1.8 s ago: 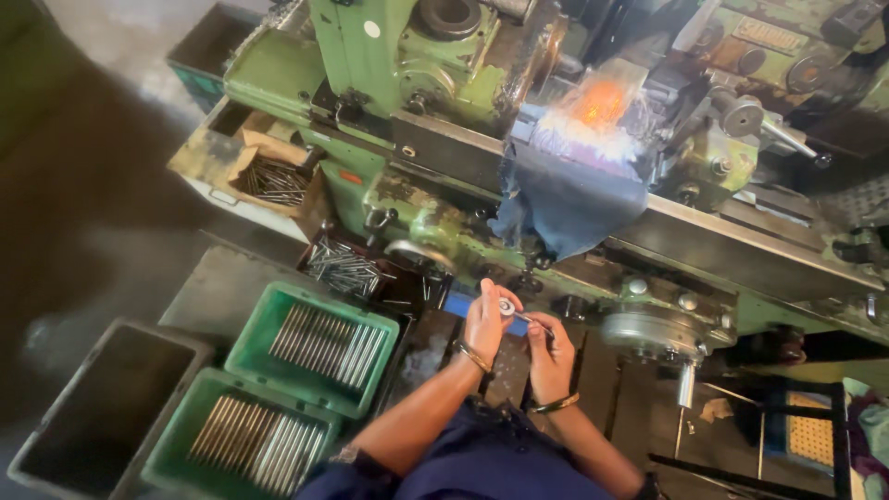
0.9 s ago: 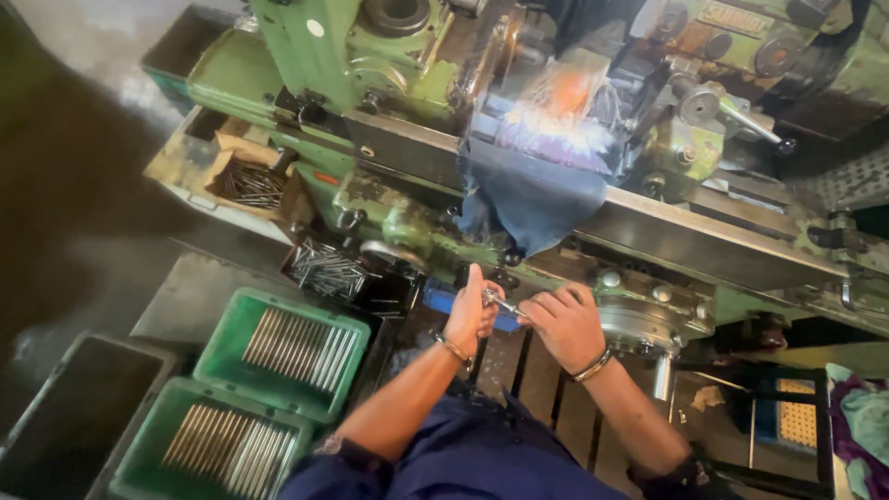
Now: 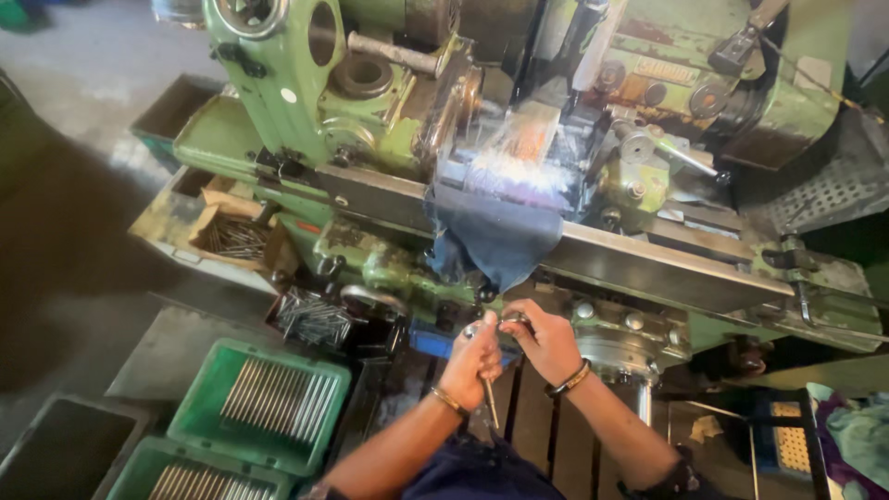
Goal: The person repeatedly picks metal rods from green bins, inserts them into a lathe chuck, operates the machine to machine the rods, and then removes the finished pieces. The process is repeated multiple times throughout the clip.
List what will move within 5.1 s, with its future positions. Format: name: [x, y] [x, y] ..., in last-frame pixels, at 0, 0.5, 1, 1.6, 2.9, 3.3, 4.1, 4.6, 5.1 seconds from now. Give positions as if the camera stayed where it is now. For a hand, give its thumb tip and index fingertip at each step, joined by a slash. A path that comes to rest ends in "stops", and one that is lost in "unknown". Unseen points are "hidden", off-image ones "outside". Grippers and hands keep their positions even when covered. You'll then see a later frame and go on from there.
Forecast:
steel rod: [488, 389] [485, 385] [495, 329] [444, 362] [557, 120] [542, 137] [545, 142] [537, 136] [527, 149]
metal ring clamp (drive dog): [474, 331] [485, 330] [496, 325] [411, 351] [525, 108] [511, 126] [515, 132] [510, 129] [505, 140]
small hex key: [514, 319] [535, 334] [551, 324] [613, 353] hidden hidden hidden hidden hidden
tailstock lever with black knob: [689, 160] [689, 160] [689, 160] [689, 160] [675, 155] [667, 163] [668, 166] stops
left hand: [485, 311]/[487, 333] [511, 324]/[500, 331] [533, 323]/[514, 318] [418, 344]/[428, 347] [551, 106]/[554, 112] [539, 131]/[540, 139] [534, 132]/[537, 142] [528, 127]/[529, 134] [521, 139]/[519, 148]
right hand: [505, 323]/[510, 308] [523, 329]/[526, 327] [544, 326]/[554, 319] [600, 348]/[600, 342] [698, 172]/[702, 171] [690, 181]/[694, 178] [690, 181]/[694, 182] [688, 192]/[694, 198] [687, 185]/[690, 189]

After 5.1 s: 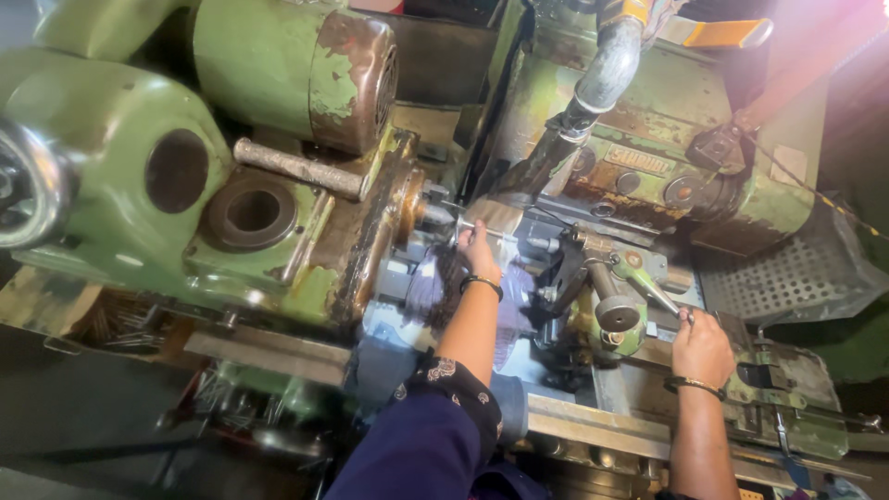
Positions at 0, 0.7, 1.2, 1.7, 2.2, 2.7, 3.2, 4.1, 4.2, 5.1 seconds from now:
steel rod: [488, 231] [487, 228] [489, 227] [532, 226] [532, 226] [532, 226] hidden hidden hidden hidden
steel rod: [497, 258] [490, 263] [494, 259] [591, 286] outside outside outside outside outside outside
metal ring clamp (drive dog): [460, 224] [455, 222] [456, 221] [489, 216] [489, 216] [489, 216] hidden hidden hidden hidden
metal ring clamp (drive dog): hidden hidden hidden [552, 245] outside outside outside outside outside outside
tailstock lever with black knob: [657, 293] [654, 293] [695, 288] stops
small machine control lever: hidden hidden hidden [697, 468] [677, 456] [664, 458] [664, 458] hidden hidden hidden
left hand: [480, 222]/[478, 228] [476, 222]/[479, 225] [480, 221]/[481, 222] [592, 254]/[583, 231] outside outside outside outside outside outside
right hand: [684, 314]/[687, 315] [681, 313]/[685, 323] [742, 334]/[736, 322] [708, 470]/[711, 459] [670, 457]/[671, 447] outside outside outside outside outside

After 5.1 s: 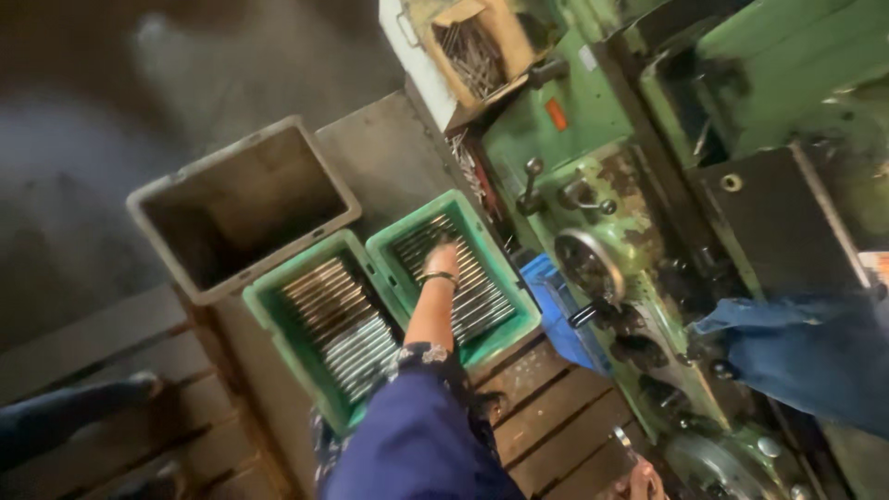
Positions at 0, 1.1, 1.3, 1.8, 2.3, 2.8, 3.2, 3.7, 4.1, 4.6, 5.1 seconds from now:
steel rod: hidden [363, 277] [512, 290] [734, 481] outside outside outside outside outside outside [747, 499]
metal ring clamp (drive dog): [621, 436] [613, 390] [634, 401] [731, 474] outside outside outside outside outside outside [745, 456]
small hex key: [636, 461] [637, 413] [665, 430] outside outside outside outside outside outside outside outside
left hand: [453, 246]/[453, 244] [374, 277]/[368, 264] [521, 286]/[530, 283] [750, 456]/[761, 467] outside [799, 473]/outside [823, 488]/outside outside outside outside [759, 478]/[754, 464]
right hand: [648, 444]/[642, 441] [642, 418]/[634, 411] [664, 434]/[657, 422] outside/[735, 489] outside outside outside outside outside outside outside

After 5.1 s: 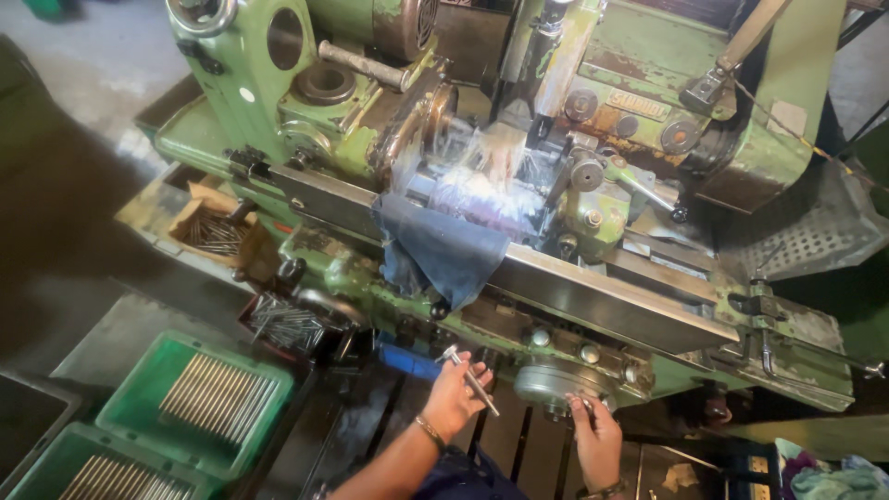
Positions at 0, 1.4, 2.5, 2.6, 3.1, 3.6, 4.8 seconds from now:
steel rod: [475, 385] [519, 141] [508, 163] [508, 164] [509, 167] [507, 167] [493, 171]
metal ring clamp (drive dog): [450, 354] [492, 125] [480, 157] [481, 158] [481, 161] [479, 161] [471, 167]
tailstock lever with black knob: [649, 193] [634, 189] [625, 209] [626, 209] [626, 211] [627, 210] [620, 214]
left hand: [464, 362]/[467, 356] [515, 129]/[517, 136] [500, 155]/[502, 163] [500, 155]/[502, 164] [500, 159]/[502, 167] [498, 159]/[500, 166] [487, 161]/[484, 167]
right hand: [577, 402]/[572, 393] [658, 193]/[659, 192] [636, 212]/[643, 216] [637, 212]/[644, 217] [638, 214]/[645, 218] [637, 215]/[644, 218] [631, 216]/[638, 226]

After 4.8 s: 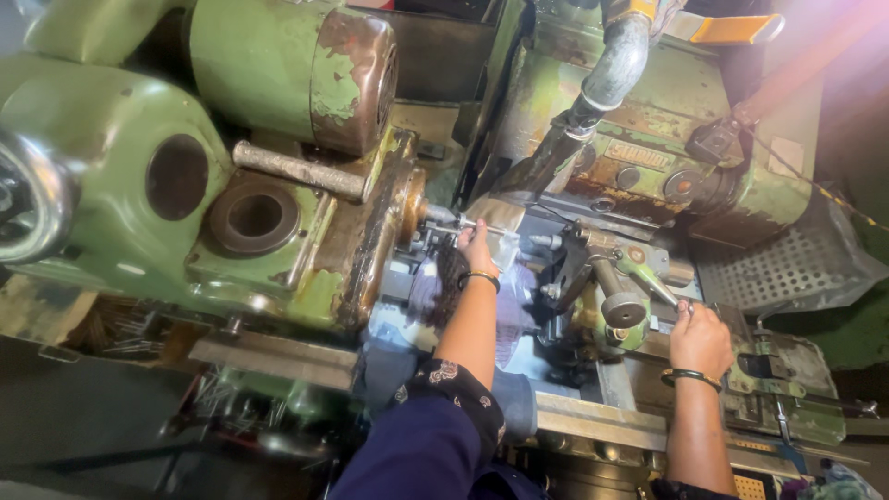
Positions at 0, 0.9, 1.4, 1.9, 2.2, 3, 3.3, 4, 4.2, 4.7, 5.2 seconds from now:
steel rod: [495, 264] [487, 258] [490, 259] [605, 311] [661, 477] outside outside outside outside outside outside
steel rod: [490, 229] [492, 227] [493, 226] [524, 222] [524, 222] [524, 222] [524, 222] hidden hidden hidden hidden
metal ring clamp (drive dog): hidden [460, 239] [510, 293] [588, 378] [660, 456] outside outside outside outside outside outside
metal ring clamp (drive dog): [461, 224] [457, 218] [458, 219] [499, 221] [499, 221] [499, 221] [499, 221] hidden hidden hidden hidden
tailstock lever with black knob: [658, 287] [656, 283] [679, 287] [715, 296] stops
small machine control lever: hidden hidden hidden [678, 458] [678, 457] [691, 468] [673, 463] outside hidden hidden hidden
left hand: [480, 216]/[476, 219] [477, 221]/[478, 224] [479, 219]/[481, 222] [618, 281]/[610, 257] [683, 486]/[668, 436] outside outside outside outside outside outside
right hand: [683, 303]/[688, 311] [679, 302]/[684, 316] [712, 304]/[711, 295] outside/[812, 484] [660, 460]/[665, 442] [669, 449]/[668, 440] [652, 462]/[662, 448] outside outside outside outside

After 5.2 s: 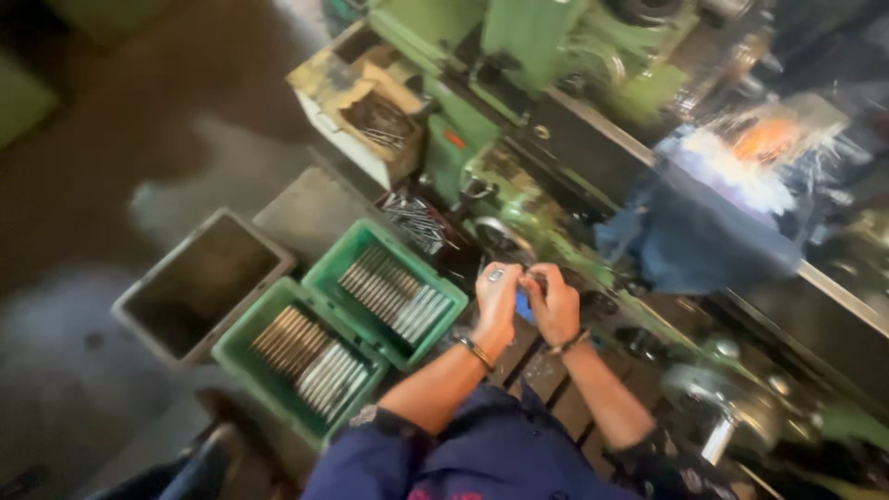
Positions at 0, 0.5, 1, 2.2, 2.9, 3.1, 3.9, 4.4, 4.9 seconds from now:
steel rod: [496, 276] [480, 298] [362, 261] hidden hidden hidden hidden hidden hidden
steel rod: hidden hidden hidden hidden hidden hidden [500, 259] [645, 341] [696, 373]
metal ring clamp (drive dog): [496, 275] [514, 246] [522, 307] [508, 290] [554, 315] [556, 324] [619, 312] [654, 340] [697, 372]
small hex key: [531, 276] [535, 258] [541, 315] [529, 297] [579, 326] [581, 336] [648, 330] [682, 366] [724, 398]
left hand: [519, 263]/[515, 271] [492, 302]/[490, 304] [362, 259]/[369, 247] [311, 323]/[313, 323] [317, 325]/[303, 309] [322, 324]/[315, 320] [502, 250]/[507, 269] [639, 309]/[667, 329] [688, 337]/[707, 377]
right hand: [525, 275]/[533, 268] [536, 258]/[535, 258] [546, 315]/[544, 317] [530, 296]/[531, 297] [578, 328]/[576, 328] [582, 338]/[578, 337] [645, 331]/[640, 329] [681, 367]/[681, 361] [722, 398]/[721, 390]

